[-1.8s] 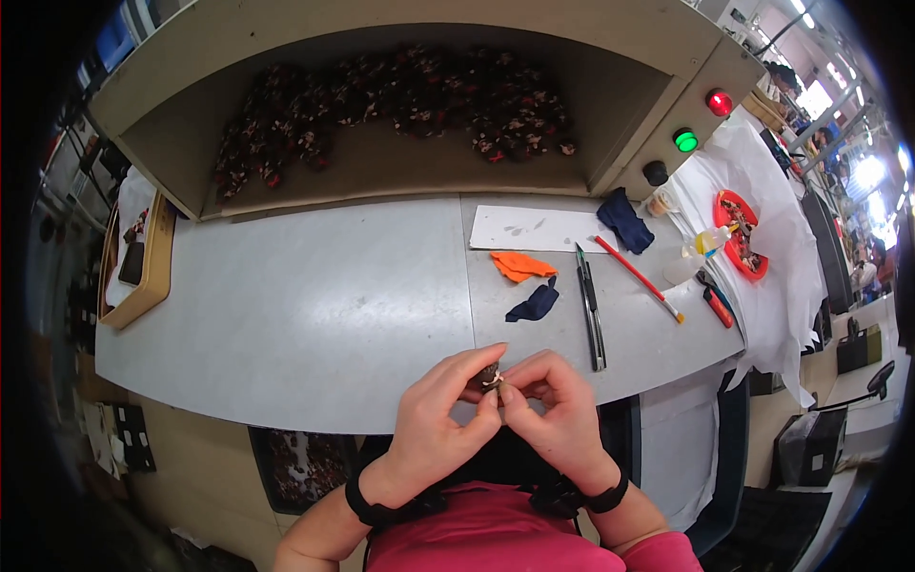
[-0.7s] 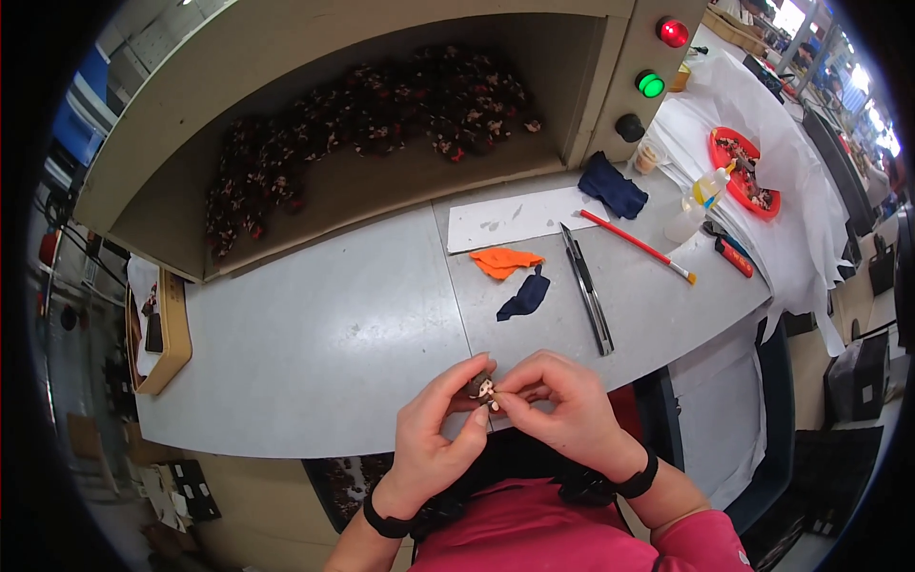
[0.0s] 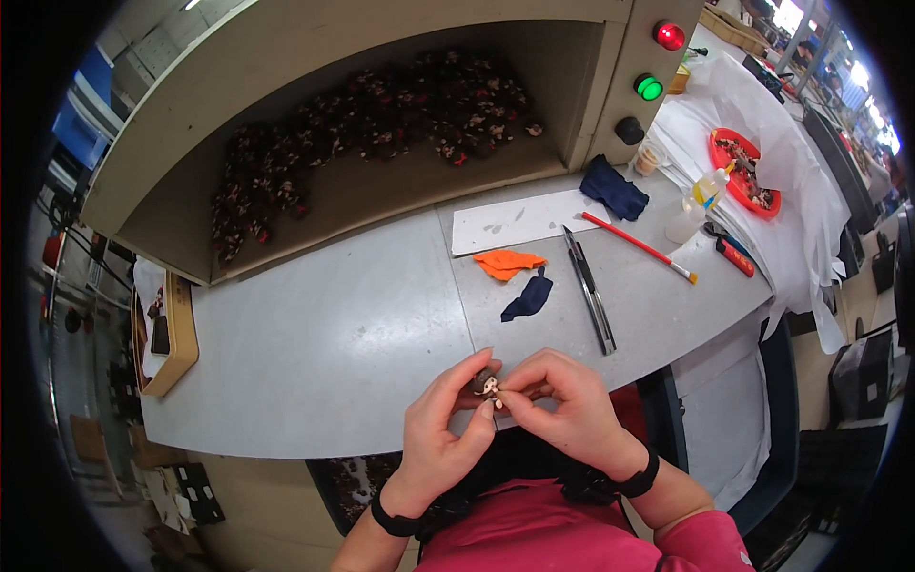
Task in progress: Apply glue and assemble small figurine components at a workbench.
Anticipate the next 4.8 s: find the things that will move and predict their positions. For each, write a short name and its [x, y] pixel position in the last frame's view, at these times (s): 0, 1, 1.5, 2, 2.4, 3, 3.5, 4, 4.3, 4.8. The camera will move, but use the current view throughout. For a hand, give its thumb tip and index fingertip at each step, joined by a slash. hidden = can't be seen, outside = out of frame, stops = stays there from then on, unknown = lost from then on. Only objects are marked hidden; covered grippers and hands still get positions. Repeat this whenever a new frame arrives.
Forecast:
small brown-haired figurine: [488, 388] [471, 394] [493, 396] [507, 409] [506, 412] [507, 412] [506, 413] [507, 409] [508, 408] [496, 393]
white glue bottle with blue nozzle: [683, 226] [683, 226] [686, 227] [633, 393] [601, 408] [596, 404] [595, 403] [600, 401] [617, 386] [692, 270]
left hand: [485, 408]/[485, 355] [462, 412]/[469, 362] [509, 424]/[498, 354] [525, 438]/[520, 359] [526, 440]/[524, 363] [525, 439]/[526, 360] [525, 438]/[526, 360] [525, 438]/[526, 360] [524, 439]/[525, 368] [505, 424]/[507, 359]
right hand: [506, 400]/[509, 389] [708, 294]/[736, 264] [680, 241]/[690, 224] [631, 407]/[634, 375] [603, 434]/[611, 396] [594, 427]/[601, 394] [592, 429]/[603, 395] [593, 426]/[604, 392] [604, 410]/[614, 384] [708, 280]/[725, 257]

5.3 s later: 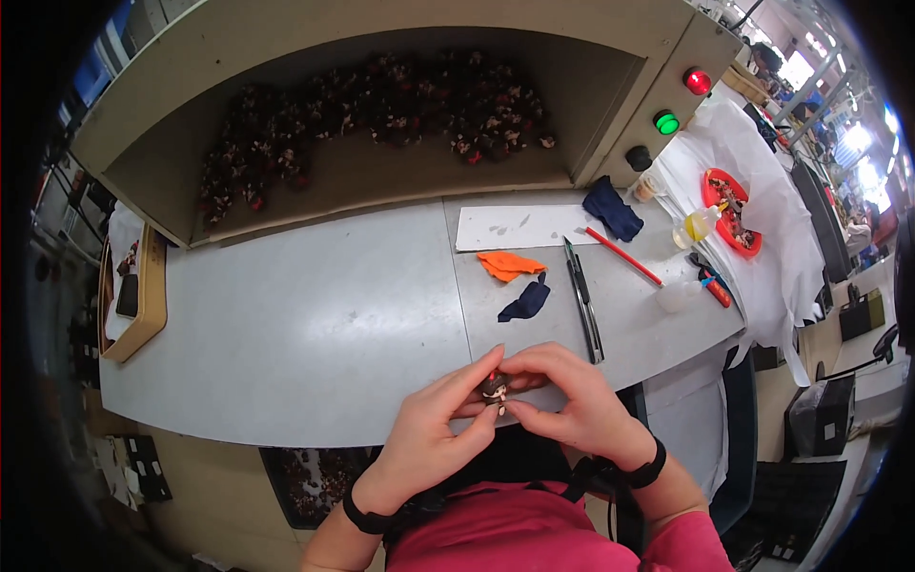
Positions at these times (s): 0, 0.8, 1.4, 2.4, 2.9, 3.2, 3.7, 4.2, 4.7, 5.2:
small brown-haired figurine: [495, 390] [496, 396] [506, 395] [512, 396] stops
left hand: [490, 413]/[498, 348] [492, 417]/[500, 356] [507, 420]/[500, 350] [507, 420]/[496, 335] [503, 423]/[504, 343] [504, 422]/[504, 345] [499, 424]/[500, 349] [502, 427]/[499, 349] stops
right hand: [514, 407]/[506, 364] [510, 414]/[507, 371] [519, 414]/[511, 366] [525, 412]/[513, 368] [528, 414]/[513, 368] [527, 415]/[513, 370] [524, 416]/[507, 373] [524, 418]/[508, 375] stops

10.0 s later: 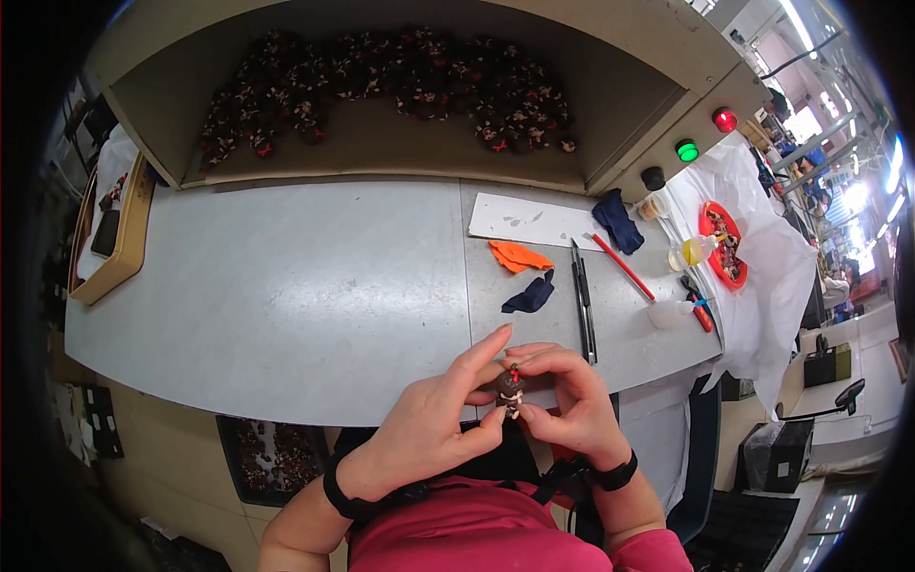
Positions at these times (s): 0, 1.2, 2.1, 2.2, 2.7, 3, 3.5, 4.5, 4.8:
small brown-haired figurine: [510, 390] [501, 382] [496, 383] [496, 384] [489, 388] [496, 380] [460, 389] [494, 393] [498, 392]
clear bottle with yellow band and nozzle: [693, 252] [693, 252] [693, 252] [693, 252] [693, 252] [693, 252] [693, 252] [684, 401] [627, 415]
left hand: [503, 419]/[503, 326] [494, 409]/[492, 329] [491, 408]/[501, 350] [490, 408]/[501, 350] [488, 409]/[497, 354] [489, 404]/[497, 351] [452, 402]/[460, 350] [487, 416]/[506, 366] [494, 416]/[510, 363]

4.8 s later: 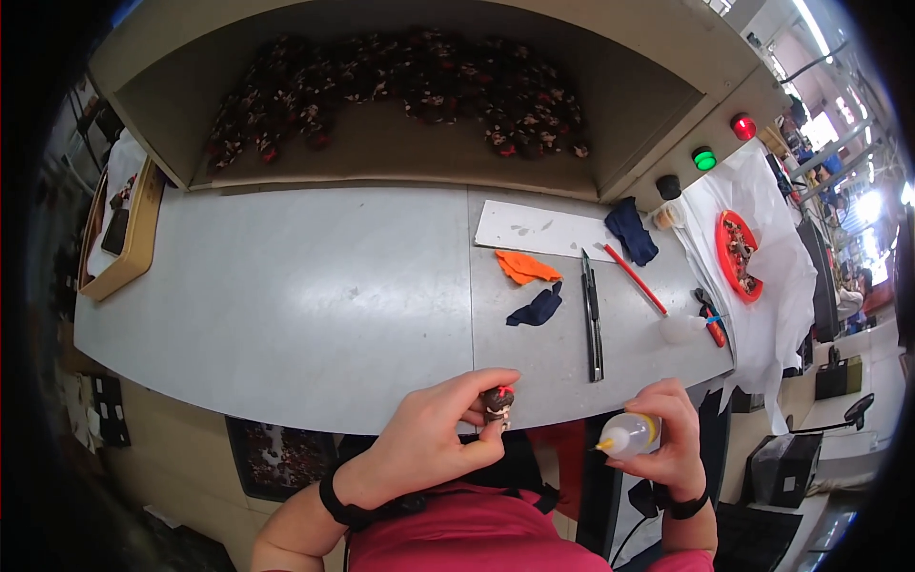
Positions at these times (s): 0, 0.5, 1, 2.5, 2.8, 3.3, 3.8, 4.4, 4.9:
small brown-haired figurine: [499, 405] [501, 404] [499, 403] [500, 402] [500, 402] [501, 401] [502, 403] [479, 407] [476, 398]
clear bottle with yellow band and nozzle: [629, 435] [598, 431] [591, 428] [587, 426] [585, 426] [584, 425] [582, 427] [782, 317] [719, 260]
left hand: [494, 428]/[512, 376] [499, 429]/[516, 375] [500, 427]/[517, 373] [501, 426]/[518, 373] [502, 427]/[517, 372] [500, 426]/[518, 373] [499, 428]/[518, 375] [478, 428]/[488, 377] [469, 416]/[484, 369]
right hand: [604, 459]/[628, 407] [587, 458]/[606, 403] [586, 454]/[603, 400] [586, 452]/[603, 400] [585, 451]/[603, 400] [586, 451]/[603, 400] [585, 453]/[601, 401] [743, 325]/[751, 301] [694, 268]/[700, 257]

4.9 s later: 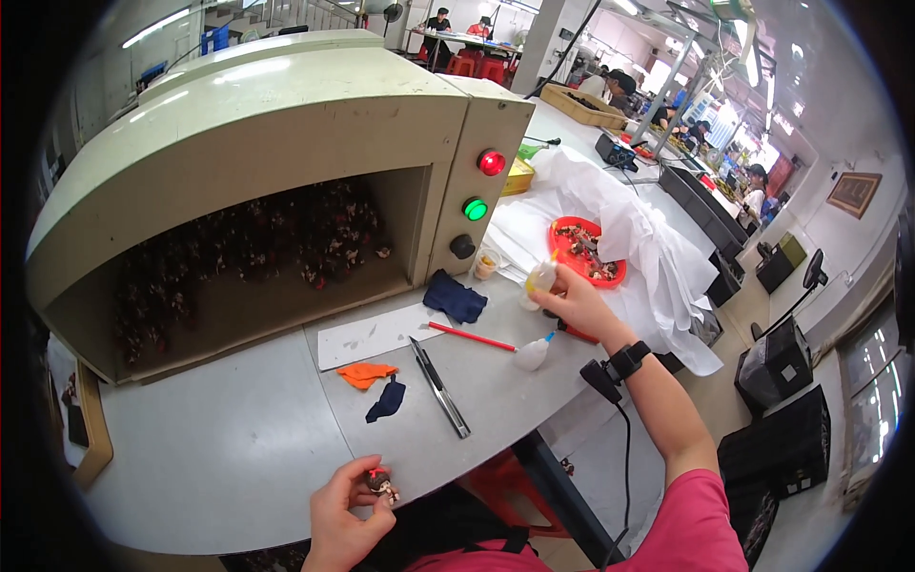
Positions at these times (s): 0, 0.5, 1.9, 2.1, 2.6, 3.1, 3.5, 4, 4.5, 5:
small brown-haired figurine: [380, 485] [382, 485] [391, 488] [392, 483] [392, 482] [394, 485] [396, 485] stops
clear bottle with yellow band and nozzle: [539, 283] [521, 288] stops
left hand: [384, 500]/[375, 461] [390, 502]/[378, 463] [402, 506]/[387, 457] [407, 504]/[385, 451] [418, 504]/[389, 453] [422, 507]/[391, 456] [423, 510]/[393, 456] [422, 509]/[391, 455] [428, 507]/[396, 469] [428, 499]/[395, 468]
right hand: [537, 294]/[543, 279] [600, 309]/[601, 296] [410, 494]/[402, 469] [412, 490]/[403, 465] [421, 499]/[417, 482] [420, 500]/[419, 484] [422, 502]/[421, 487] [422, 501]/[420, 489] [425, 502]/[423, 486] [429, 497]/[427, 483]

